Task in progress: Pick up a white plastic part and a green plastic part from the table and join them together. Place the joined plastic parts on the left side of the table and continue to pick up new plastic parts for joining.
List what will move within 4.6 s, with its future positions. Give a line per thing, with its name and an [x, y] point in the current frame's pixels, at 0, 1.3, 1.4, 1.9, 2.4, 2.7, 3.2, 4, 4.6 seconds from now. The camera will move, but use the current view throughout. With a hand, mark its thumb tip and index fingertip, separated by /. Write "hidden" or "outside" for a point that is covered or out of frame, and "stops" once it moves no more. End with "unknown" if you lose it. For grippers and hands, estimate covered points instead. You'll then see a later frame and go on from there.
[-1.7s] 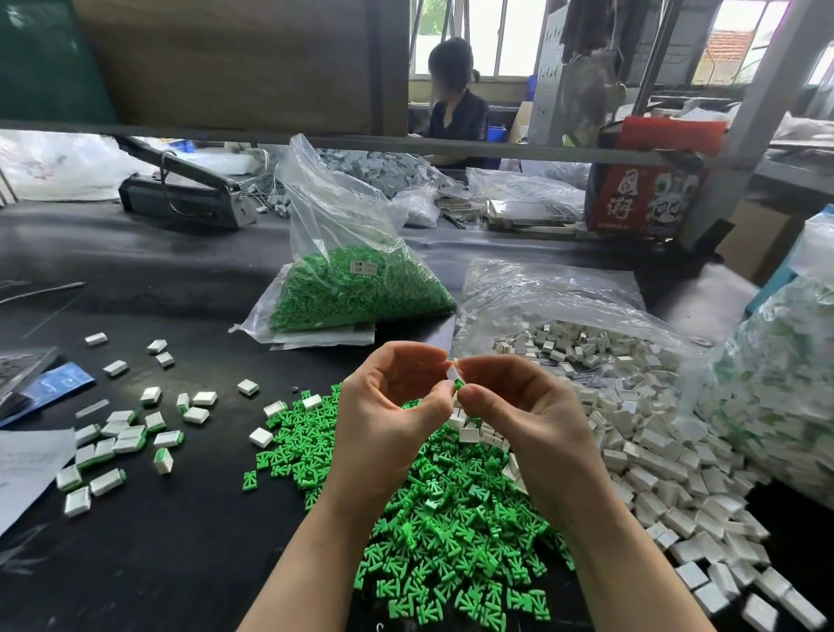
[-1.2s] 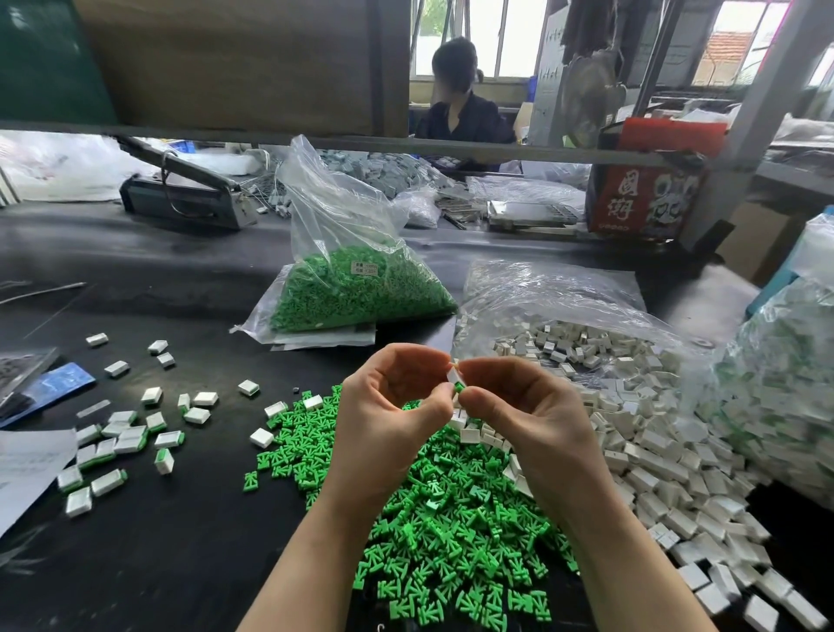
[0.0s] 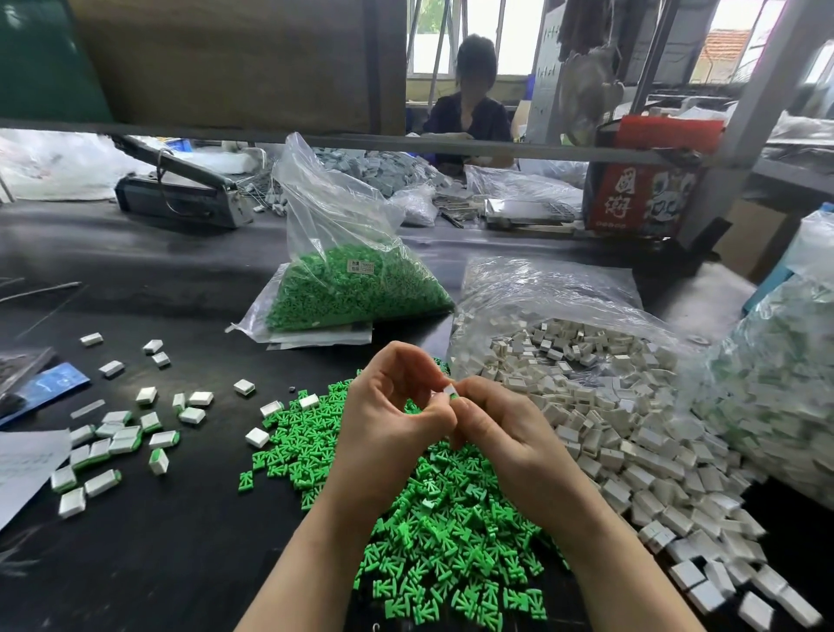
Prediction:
white plastic housing: [448, 392] [445, 398] [445, 394] [460, 382] [376, 358] [278, 400] [127, 465] stops
green plastic clip: [453, 396] [452, 399] [452, 395] [467, 373] [377, 348] hidden hidden hidden hidden
left hand: [449, 404]/[449, 389] [446, 408]/[434, 395] [450, 406]/[433, 393] [458, 385]/[465, 372] [381, 361]/[371, 351] [237, 387]/[238, 378] [224, 369]/[233, 360] [444, 431]/[436, 395] [445, 389]/[441, 390]
right hand: [450, 400]/[447, 426] [451, 400]/[455, 430] [450, 397]/[451, 429] [457, 393]/[441, 422] [461, 386]/[458, 430] [482, 393]/[482, 433] [468, 418]/[464, 413] [454, 414]/[460, 400] [447, 408]/[442, 378]

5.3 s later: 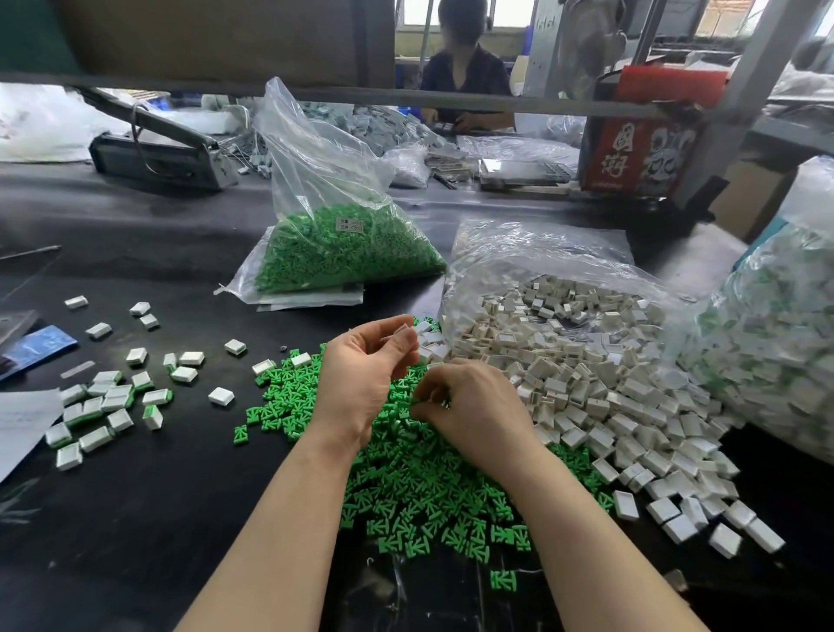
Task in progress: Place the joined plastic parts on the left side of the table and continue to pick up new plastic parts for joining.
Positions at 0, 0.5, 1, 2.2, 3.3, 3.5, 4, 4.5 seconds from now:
white plastic housing: [409, 334] [428, 345] [434, 344] [446, 341] [443, 335] stops
green plastic clip: hidden hidden [453, 354] [460, 334] [453, 329] [452, 331] [468, 321] [453, 329]
left hand: [414, 333]/[415, 322] [427, 340]/[421, 335] [442, 349]/[433, 333] [451, 348]/[447, 335] [443, 340]/[444, 328] stops
right hand: [405, 406]/[412, 395] [430, 373]/[432, 372] [452, 355]/[453, 347] [462, 335]/[465, 334] [466, 333]/[459, 320] [463, 333]/[459, 322] [478, 327]/[474, 316] [462, 332]/[463, 319]

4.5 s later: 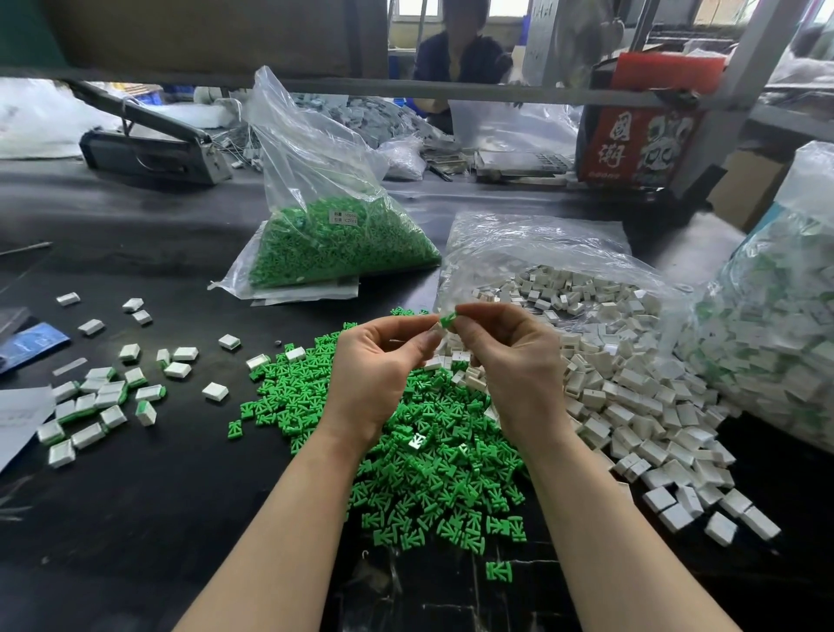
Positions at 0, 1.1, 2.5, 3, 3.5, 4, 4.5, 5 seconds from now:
green plastic clip: [447, 321] [439, 328] [452, 330] [448, 342] [447, 333] [446, 324] [445, 315] [440, 322]
left hand: [440, 334]/[441, 321] [435, 337]/[434, 321] [449, 339]/[444, 352] [441, 343]/[454, 357] [444, 336]/[454, 346] [447, 332]/[458, 347] [438, 325]/[450, 343] [432, 326]/[433, 309]
right hand: [456, 323]/[457, 310] [444, 333]/[442, 321] [456, 322]/[453, 347] [451, 331]/[443, 366] [452, 326]/[452, 361] [453, 338]/[445, 359] [437, 329]/[440, 320] [441, 333]/[448, 327]

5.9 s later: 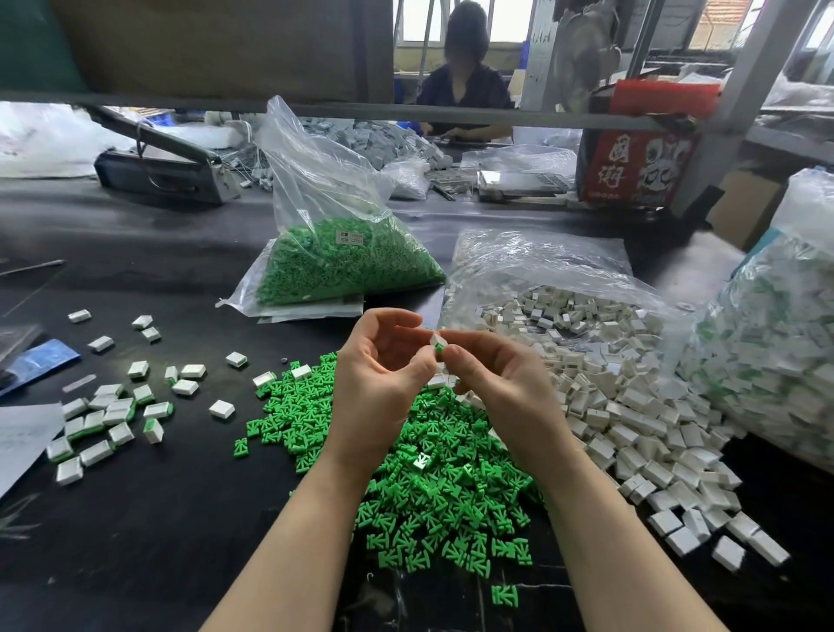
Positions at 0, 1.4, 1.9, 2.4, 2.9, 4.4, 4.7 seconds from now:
left hand: [436, 348]/[424, 323] [438, 357]/[416, 340] [441, 363]/[407, 354] stops
right hand: [443, 351]/[434, 335] [444, 361]/[435, 350] [438, 359]/[435, 364] [440, 361]/[437, 366] [436, 362]/[435, 369] stops

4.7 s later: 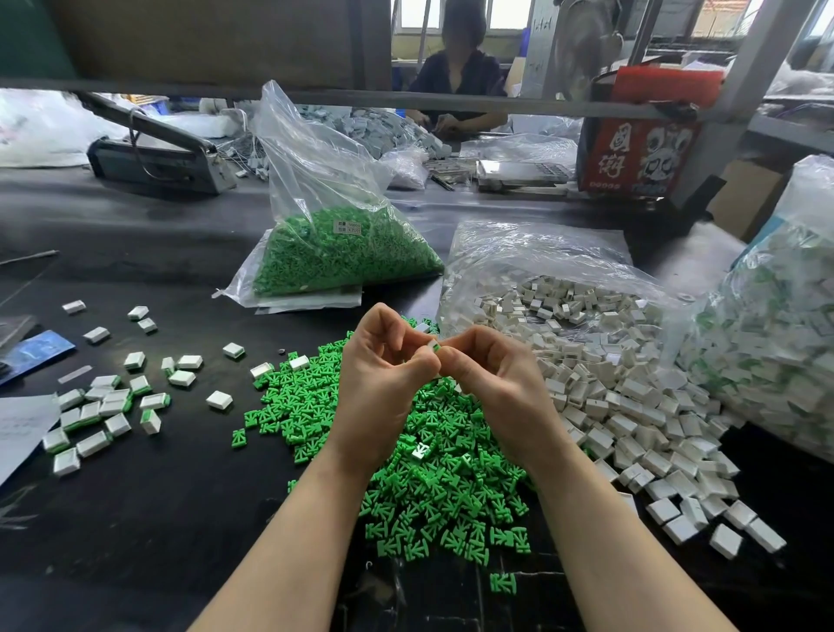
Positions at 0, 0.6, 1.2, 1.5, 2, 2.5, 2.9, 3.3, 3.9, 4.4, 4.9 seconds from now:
white plastic housing: [431, 345] [432, 346] [428, 341] [426, 338] [430, 329] [280, 367] [184, 391] stops
green plastic clip: [437, 347] [435, 347] [434, 342] [433, 339] [433, 319] hidden hidden hidden hidden hidden hidden
white plastic housing: hidden hidden hidden hidden hidden hidden hidden hidden [420, 371] [419, 364] [430, 346]
left hand: [436, 354]/[404, 347] [434, 356]/[403, 347] [431, 349]/[399, 344] [427, 338]/[413, 326] [427, 338]/[429, 321] [237, 345]/[240, 338] [255, 311]/[267, 298] [435, 373]/[456, 345] [425, 376]/[431, 353] [430, 370]/[432, 349] [451, 360]/[436, 343]
right hand: [434, 353]/[436, 363] [435, 351]/[436, 363] [434, 348]/[431, 355] [430, 351]/[425, 351] [435, 335]/[428, 356] [462, 347]/[465, 362] [419, 395]/[423, 379] [436, 392]/[437, 372] [426, 388]/[433, 366] [434, 383]/[436, 376] [468, 328]/[468, 323]

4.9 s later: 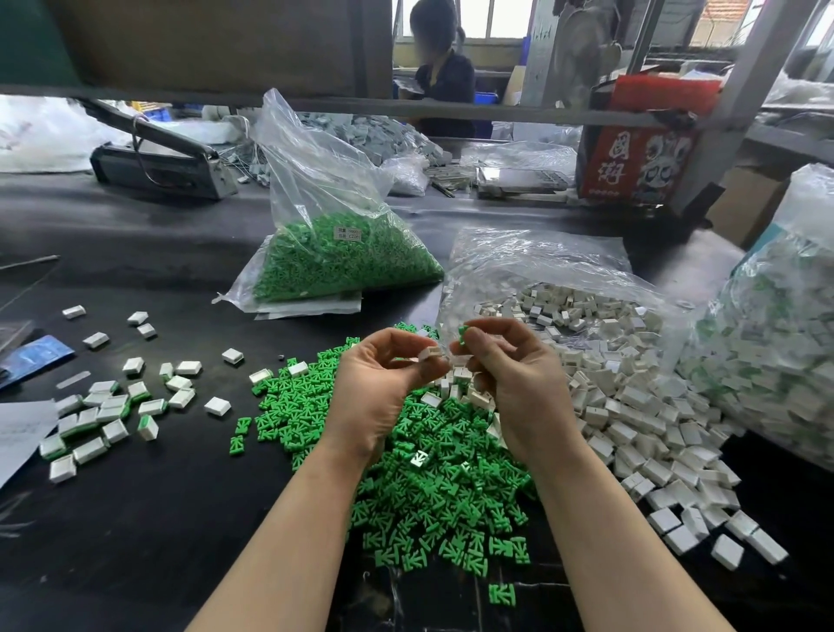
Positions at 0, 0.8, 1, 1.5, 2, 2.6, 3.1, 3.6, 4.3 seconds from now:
white plastic housing: [429, 353] [439, 341] [439, 342] [443, 344] [461, 344] hidden hidden hidden [443, 344]
green plastic clip: [463, 332] [451, 339] [448, 342] [452, 341] [467, 337] [462, 337] [467, 333] [459, 337] [451, 344]
left hand: [450, 367]/[435, 350] [444, 346]/[445, 331] [442, 347]/[445, 332] [447, 350]/[448, 333] [462, 351]/[462, 340] [454, 347]/[450, 340] [463, 345]/[457, 338] [451, 346]/[448, 339] [443, 353]/[442, 345]
right hand: [467, 335]/[467, 331] [457, 344]/[458, 333] [451, 347]/[450, 336] [458, 337]/[455, 329] [477, 327]/[473, 334] [472, 328]/[464, 339] [474, 326]/[469, 322] [464, 330]/[457, 342] [454, 340]/[449, 349]

